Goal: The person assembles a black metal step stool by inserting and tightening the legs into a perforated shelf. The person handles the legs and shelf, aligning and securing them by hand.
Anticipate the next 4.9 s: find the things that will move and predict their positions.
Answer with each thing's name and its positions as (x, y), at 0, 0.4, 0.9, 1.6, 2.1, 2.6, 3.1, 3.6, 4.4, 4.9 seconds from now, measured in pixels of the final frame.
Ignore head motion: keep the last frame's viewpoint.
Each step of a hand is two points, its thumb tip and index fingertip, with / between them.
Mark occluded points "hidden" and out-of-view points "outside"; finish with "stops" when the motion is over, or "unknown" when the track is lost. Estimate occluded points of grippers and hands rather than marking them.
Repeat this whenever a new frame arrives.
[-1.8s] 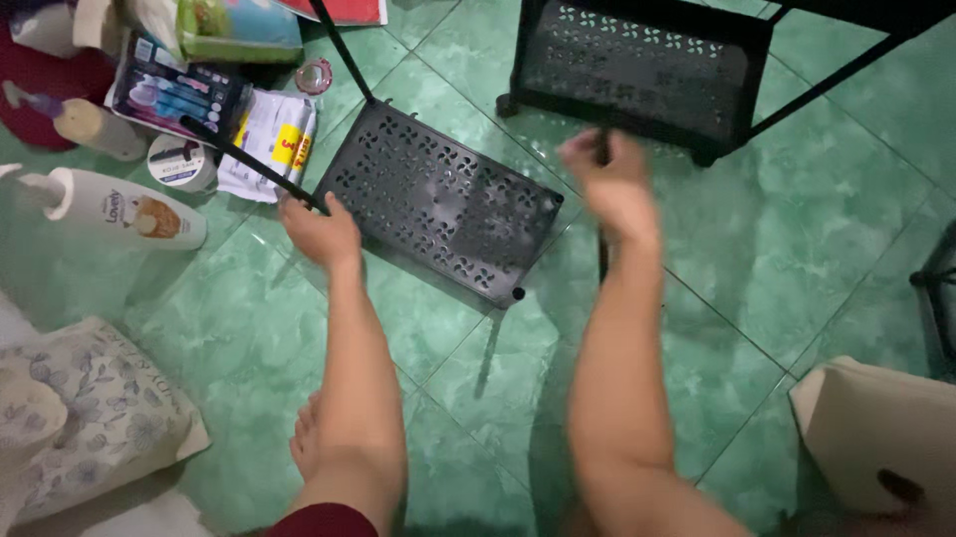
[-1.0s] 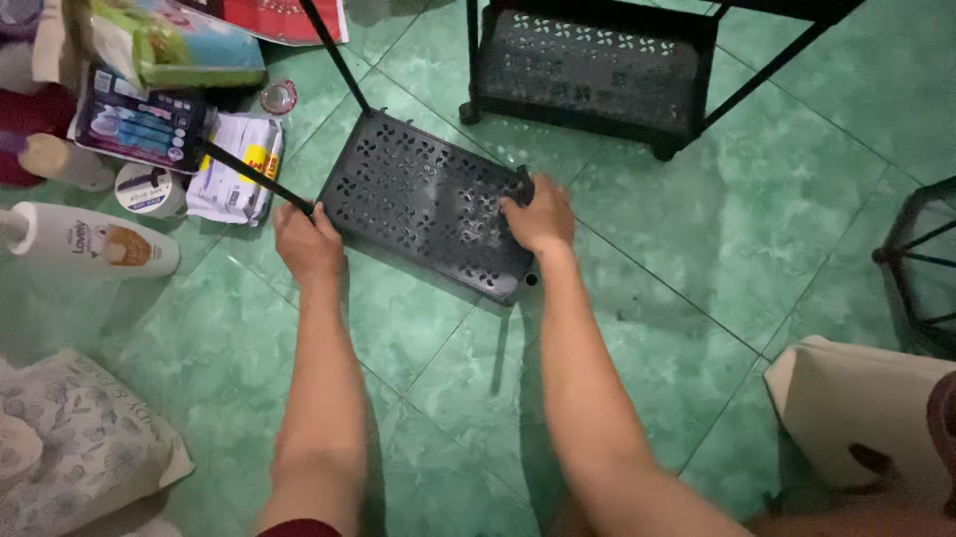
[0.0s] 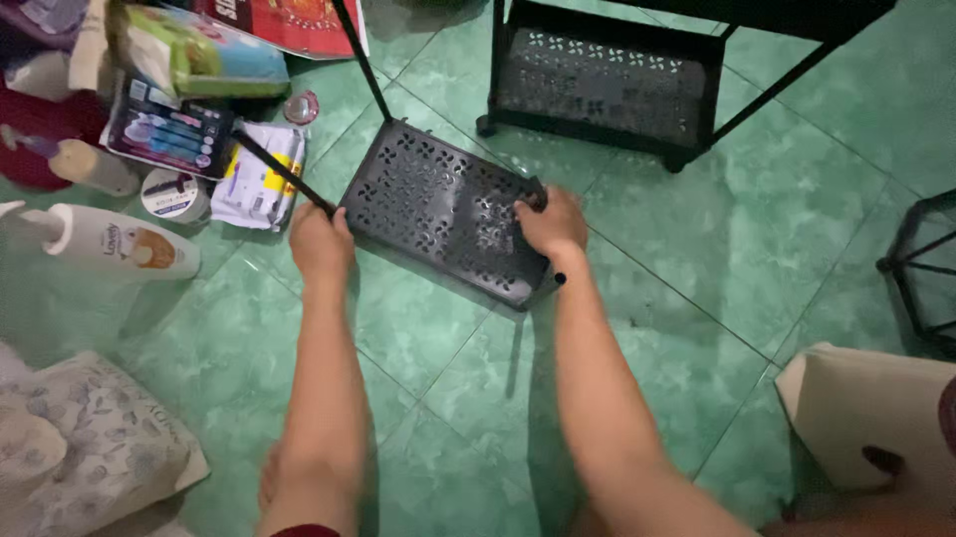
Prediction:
black perforated shelf: (445, 213) (448, 213) (464, 218) (440, 225) (427, 235) (435, 226) stops
black metal leg tube: (553, 233) (605, 232) (608, 192) (425, 200) (443, 200) (394, 202) (413, 205) (439, 201) (451, 205) (495, 195)
black metal leg tube: (284, 172) (293, 166) (325, 174) (329, 135) (383, 170) (358, 174) (369, 163) (375, 169) (394, 150) (448, 168)
left hand: (342, 210)/(333, 212) (342, 214)/(333, 214) (363, 220)/(349, 219) (354, 218)/(346, 207) (357, 220)/(356, 194) (358, 220)/(348, 207) (348, 210)/(344, 202) (350, 207)/(344, 187) (342, 200)/(346, 185) (374, 207)/(376, 239)
right hand: (517, 203)/(532, 201) (592, 177)/(590, 188) (584, 107)/(589, 111) (358, 187)/(380, 153) (384, 139)/(394, 144) (328, 156)/(338, 159) (359, 133)/(362, 135) (395, 123)/(397, 126) (419, 119)/(421, 120) (499, 110)/(488, 115)

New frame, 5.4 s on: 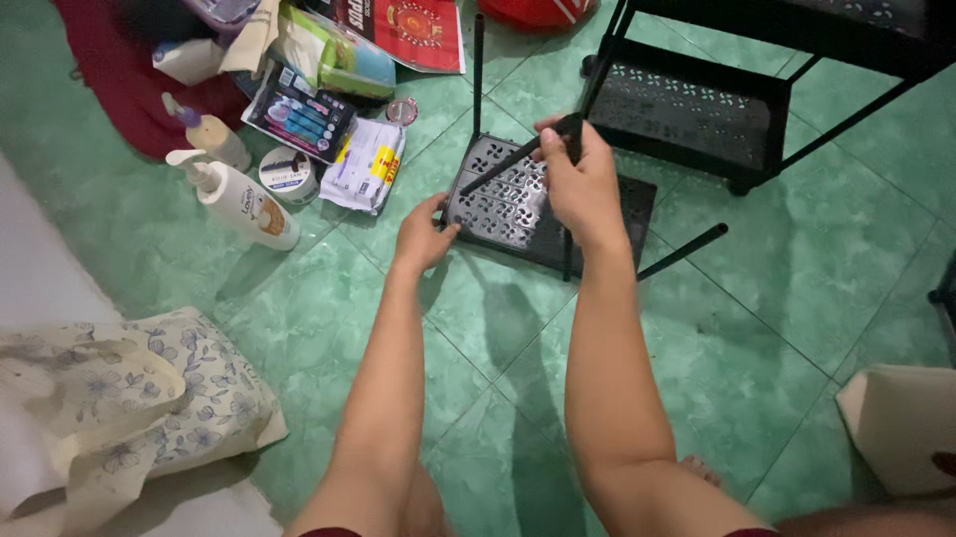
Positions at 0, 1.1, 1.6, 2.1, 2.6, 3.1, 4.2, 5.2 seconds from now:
black metal leg tube: (571, 201) (530, 201) (517, 199) (502, 203) (502, 202) (479, 209) (489, 214) (480, 211)
black metal leg tube: (517, 155) (475, 187) (469, 188) (461, 193) (458, 192) (446, 198) stops
left hand: (457, 229)/(445, 195) (446, 230)/(451, 217) (449, 231)/(452, 217) (444, 228)/(448, 217) (443, 225)/(444, 215) (441, 231)/(444, 217) (465, 191)/(473, 200) (461, 192)/(468, 193)
right hand: (545, 132)/(538, 128) (491, 165)/(488, 159) (477, 169)/(474, 162) (461, 173)/(462, 166) (461, 173)/(459, 167) (439, 178)/(436, 166) (446, 154)/(438, 158) (437, 146)/(429, 170)

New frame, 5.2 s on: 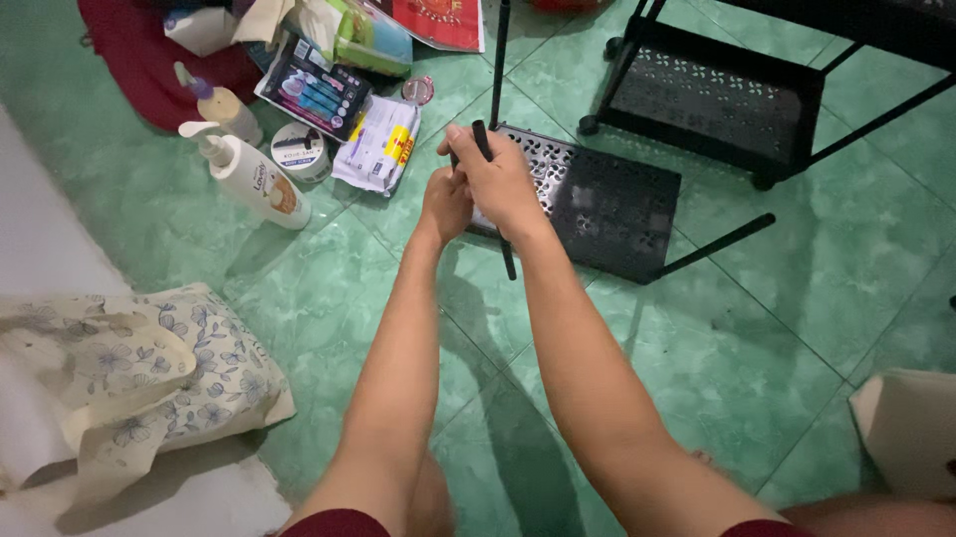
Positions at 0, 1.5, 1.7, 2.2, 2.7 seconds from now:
left hand: (475, 179)/(482, 180) (476, 161)/(473, 169) (466, 156)/(477, 175) (467, 156)/(479, 172) (479, 165)/(482, 170)

